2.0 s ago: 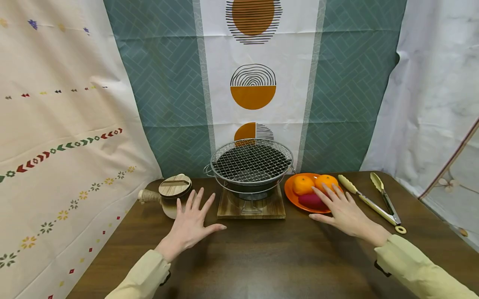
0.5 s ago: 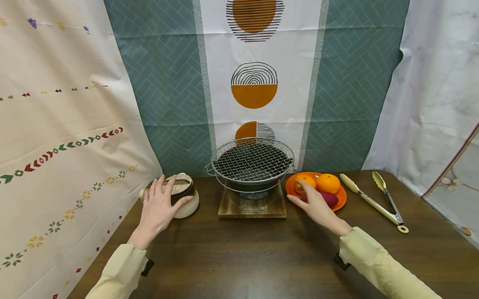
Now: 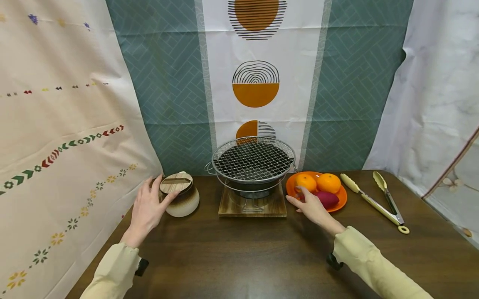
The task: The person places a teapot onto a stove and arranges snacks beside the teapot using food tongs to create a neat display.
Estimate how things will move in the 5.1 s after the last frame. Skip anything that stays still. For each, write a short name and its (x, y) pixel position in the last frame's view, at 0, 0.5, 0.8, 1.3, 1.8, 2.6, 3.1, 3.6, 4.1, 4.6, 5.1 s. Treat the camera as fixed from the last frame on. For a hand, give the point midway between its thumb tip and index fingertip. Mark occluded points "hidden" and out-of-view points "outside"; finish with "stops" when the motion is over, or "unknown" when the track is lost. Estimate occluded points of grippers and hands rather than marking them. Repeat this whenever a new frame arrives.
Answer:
left hand: (166, 184) (155, 185) (148, 186) (143, 188) (138, 193) (136, 194) (139, 192) (145, 189) stops
right hand: (289, 192) (286, 196) (285, 197) (282, 202) (280, 205) stops

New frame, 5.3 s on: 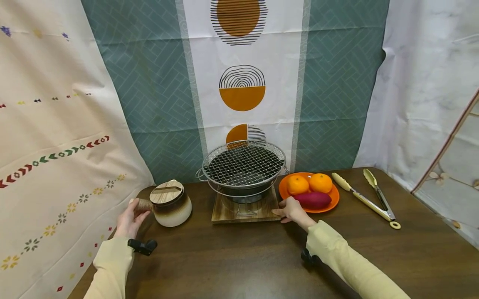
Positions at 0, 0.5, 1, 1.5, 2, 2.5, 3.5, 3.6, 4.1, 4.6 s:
ceramic teapot with wooden lid and side handle: (171, 204) (171, 204) (171, 204) (162, 196) (157, 188) (156, 181) (161, 162) (162, 160) (171, 152) (182, 147)
left hand: (134, 199) (132, 202) (128, 202) (120, 198) (114, 190) (111, 183) (118, 163) (119, 162) (128, 151) (139, 143)

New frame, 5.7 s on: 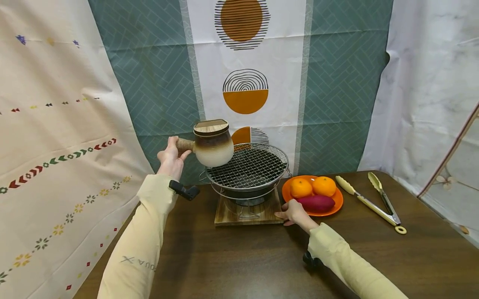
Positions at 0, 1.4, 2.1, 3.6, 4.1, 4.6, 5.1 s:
ceramic teapot with wooden lid and side handle: (213, 144) (231, 146) stops
left hand: (173, 141) (192, 139) (194, 141) (195, 144) (196, 142) (193, 144) (188, 148)

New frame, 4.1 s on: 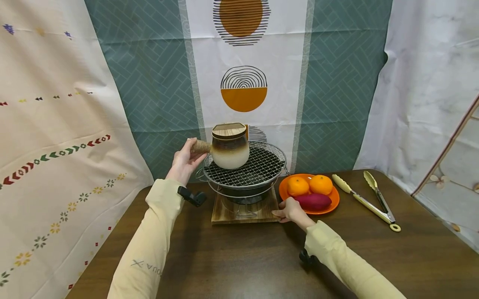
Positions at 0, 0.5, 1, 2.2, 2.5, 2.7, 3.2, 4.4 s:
left hand: (193, 140) (190, 142) (185, 146) (179, 159) (180, 162) (181, 165) (183, 174) (197, 195)
right hand: (273, 211) (273, 212) (273, 212) (273, 212) (272, 212) (274, 212) (274, 211) (285, 200)

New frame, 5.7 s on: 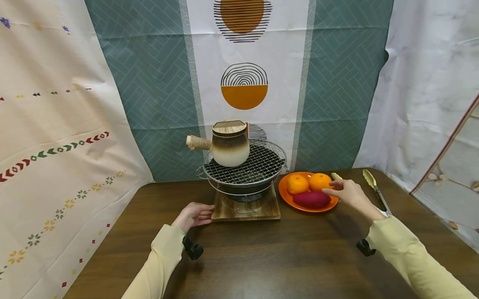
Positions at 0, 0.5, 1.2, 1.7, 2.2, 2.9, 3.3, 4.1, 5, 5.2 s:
yellow and steel food tongs: (373, 196) (373, 196) (373, 196) (373, 196) (369, 196) (370, 196) (370, 196) (374, 194) (377, 183) (374, 182)
right hand: (324, 188) (348, 189) (369, 194) (371, 204) (369, 203) (367, 206) (370, 205) (376, 199) (372, 188) (369, 188)

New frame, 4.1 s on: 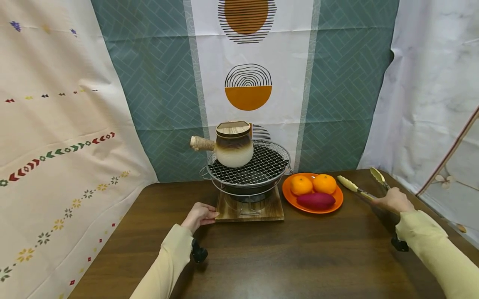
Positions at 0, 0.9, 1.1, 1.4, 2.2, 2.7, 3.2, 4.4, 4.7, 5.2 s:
yellow and steel food tongs: (379, 195) (383, 184) (379, 184) (374, 184) (368, 186) (366, 188) (365, 190) (361, 193) (361, 192) (365, 187)
right hand: (381, 200) (377, 190) (374, 190) (370, 190) (366, 192) (362, 196) (360, 197) (357, 199) (357, 198) (360, 190)

